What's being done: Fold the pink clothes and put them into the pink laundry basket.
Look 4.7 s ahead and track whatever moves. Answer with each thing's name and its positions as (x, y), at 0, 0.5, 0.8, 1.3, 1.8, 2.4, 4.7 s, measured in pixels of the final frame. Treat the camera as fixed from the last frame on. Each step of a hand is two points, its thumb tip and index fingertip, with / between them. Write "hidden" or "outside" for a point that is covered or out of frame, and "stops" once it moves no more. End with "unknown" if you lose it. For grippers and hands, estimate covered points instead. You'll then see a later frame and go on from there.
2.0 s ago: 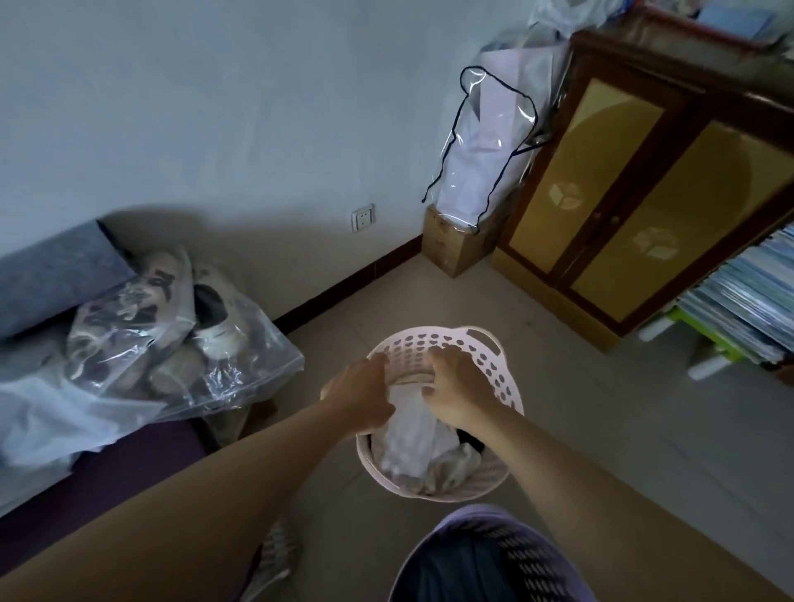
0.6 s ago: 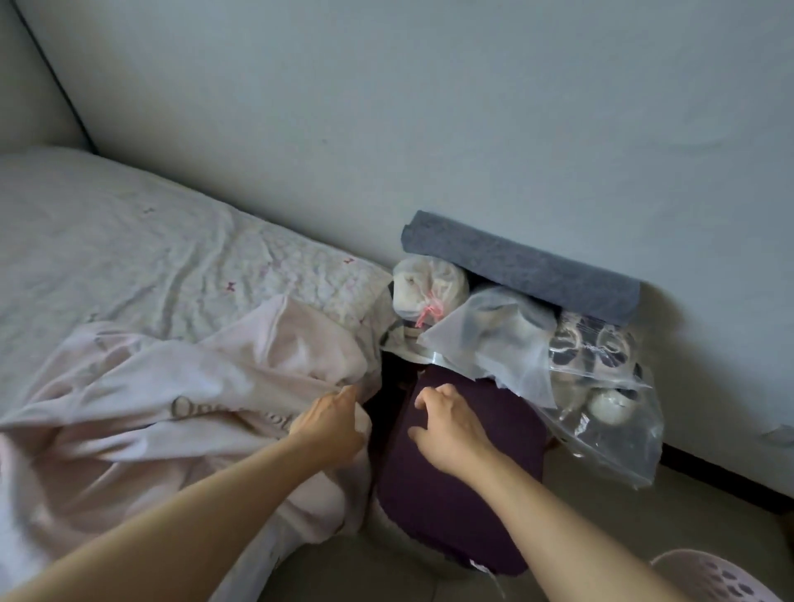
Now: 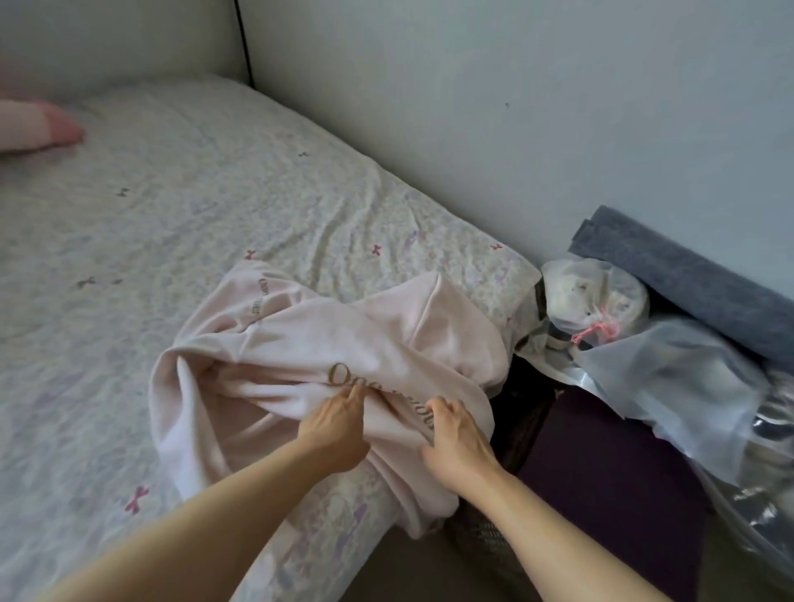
pale pink hoodie: (333, 385) (333, 385) (333, 385) (351, 364) (333, 356) (400, 369) hidden
left hand: (367, 433)/(364, 382) (414, 385)/(417, 340) (442, 355)/(437, 315) (418, 325)/(410, 320) (418, 321)/(420, 318) (439, 287)/(414, 273) unknown
right hand: (428, 436)/(425, 405) (442, 395)/(458, 362) (458, 358)/(470, 323) (440, 350)/(460, 329) (438, 322)/(460, 277) (434, 284)/(427, 266) unknown

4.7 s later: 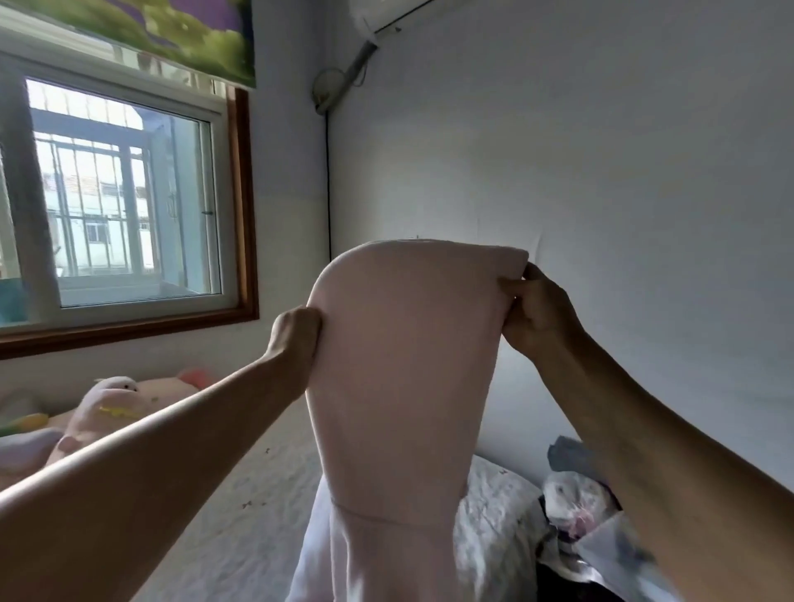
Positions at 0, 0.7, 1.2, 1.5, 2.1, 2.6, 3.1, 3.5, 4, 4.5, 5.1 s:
pale pink hoodie: (399, 416) (545, 389) outside outside (700, 500) (642, 527) (604, 540) (599, 560) (579, 539) (584, 540) (581, 532)
left hand: (319, 322)/(318, 326) (471, 153)/(468, 183) (640, 120)/(657, 142) (666, 123)/(692, 141) (641, 389)/(619, 411) (562, 351)/(568, 363) (524, 437)/(532, 378) (509, 401)/(515, 385) (470, 378)/(478, 374) (501, 366)/(494, 369) (527, 374)/(526, 381)
right hand: (493, 287)/(491, 254) (659, 221)/(739, 78) outside outside/(780, 371) (741, 307)/(751, 300) (693, 469)/(682, 384) (673, 374)/(654, 357) (716, 475)/(710, 470) (676, 406)/(685, 427) (699, 429)/(676, 416) (716, 417)/(686, 410)

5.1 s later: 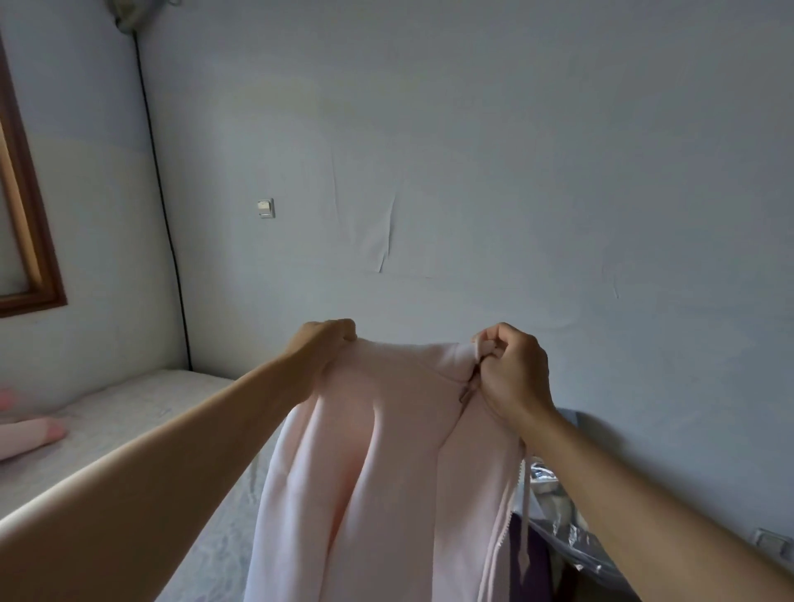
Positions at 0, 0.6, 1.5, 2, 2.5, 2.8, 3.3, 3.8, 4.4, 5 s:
pale pink hoodie: (391, 469) (432, 467) (372, 452) (388, 448) (436, 478) (419, 493) (405, 479) (417, 473) (395, 481) (358, 484)
left hand: (356, 339)/(356, 345) (351, 368)/(386, 396) (318, 322)/(325, 314) (321, 307)/(304, 315) (369, 362)/(357, 356) (373, 360)/(341, 342) (375, 469)/(327, 378) (373, 389)/(353, 387) (405, 426)/(383, 391) (357, 370)/(320, 381)
right hand: (495, 353)/(476, 351) (498, 328)/(477, 318) (438, 361)/(438, 352) (454, 316)/(455, 313) (464, 344)/(475, 315) (465, 428)/(488, 425) (429, 379)/(423, 386) (468, 368)/(434, 366) (423, 347)/(436, 356) (354, 554)/(388, 397)

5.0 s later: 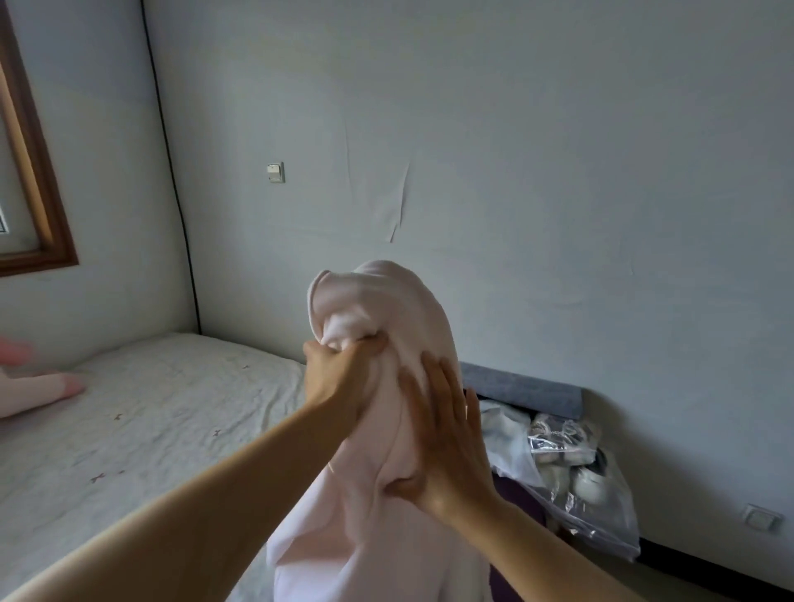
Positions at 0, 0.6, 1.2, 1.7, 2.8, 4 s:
pale pink hoodie: (378, 441) (367, 505) (363, 587) outside outside outside
left hand: (379, 331)/(340, 341) (389, 410)/(352, 383) (366, 434)/(383, 428) (524, 514)/(525, 540) outside outside
right hand: (373, 505)/(410, 359) (392, 437)/(419, 365) outside/(390, 450) outside/(544, 541) outside outside

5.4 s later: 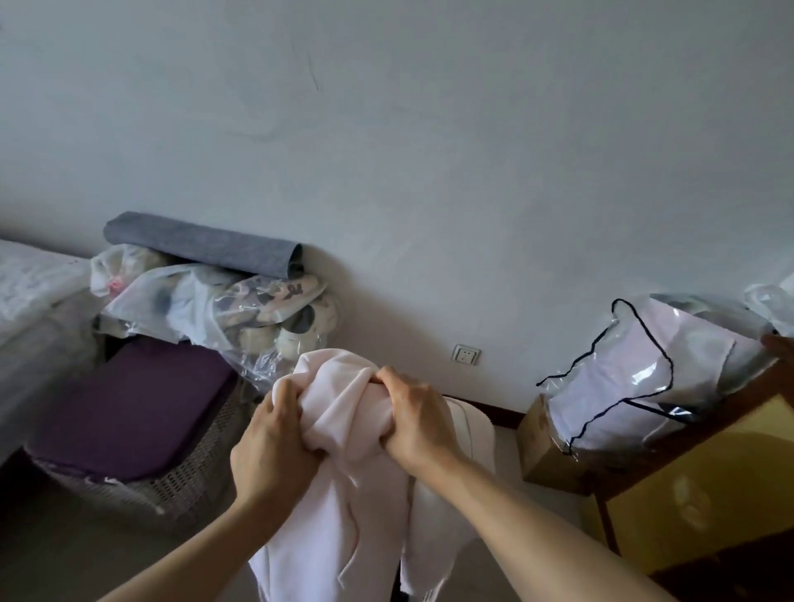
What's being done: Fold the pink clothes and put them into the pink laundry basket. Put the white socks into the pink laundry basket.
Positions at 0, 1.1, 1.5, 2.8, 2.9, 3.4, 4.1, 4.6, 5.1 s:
pale pink hoodie: (360, 478) (346, 553) (346, 546) (337, 537) (337, 540) (344, 545) (351, 537) stops
left hand: (324, 438)/(303, 390) (327, 556)/(313, 535) (328, 561)/(314, 525) (334, 593)/(325, 541) (333, 596)/(326, 544) outside/(331, 558) outside/(299, 575) outside outside
right hand: (389, 420)/(372, 381) (373, 536)/(356, 507) (360, 536)/(360, 505) (342, 566)/(327, 514) (345, 579)/(326, 527) (347, 592)/(341, 554) (329, 601)/(322, 552) outside outside

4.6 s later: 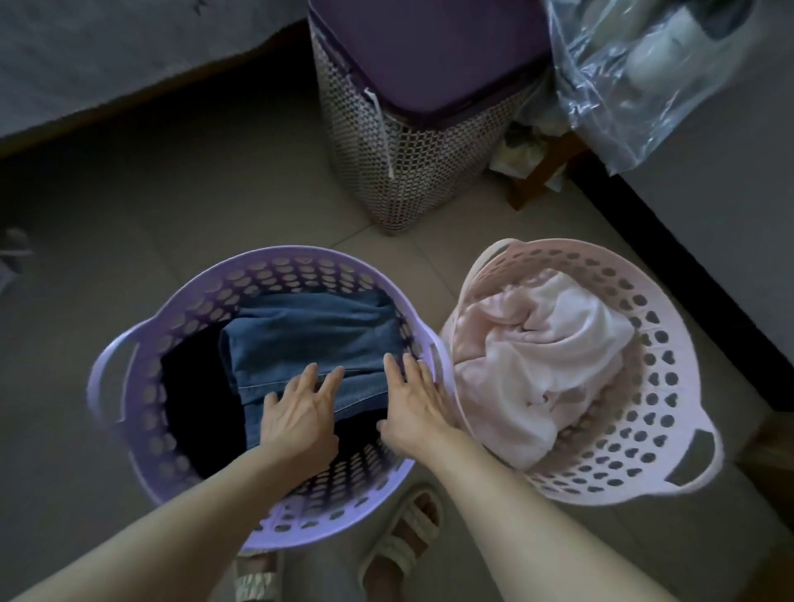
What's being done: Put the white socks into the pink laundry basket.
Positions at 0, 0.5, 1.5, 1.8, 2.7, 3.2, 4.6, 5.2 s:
left hand: (332, 425)/(338, 355) (266, 433)/(281, 372) (236, 425)/(250, 344) (269, 390)/(284, 306) (367, 346)/(354, 239) (271, 450)/(248, 283) unknown
right hand: (381, 419)/(387, 348) (311, 433)/(297, 371) (309, 410)/(319, 343) (341, 371)/(351, 298) (454, 317)/(463, 241) (418, 395)/(439, 273) unknown

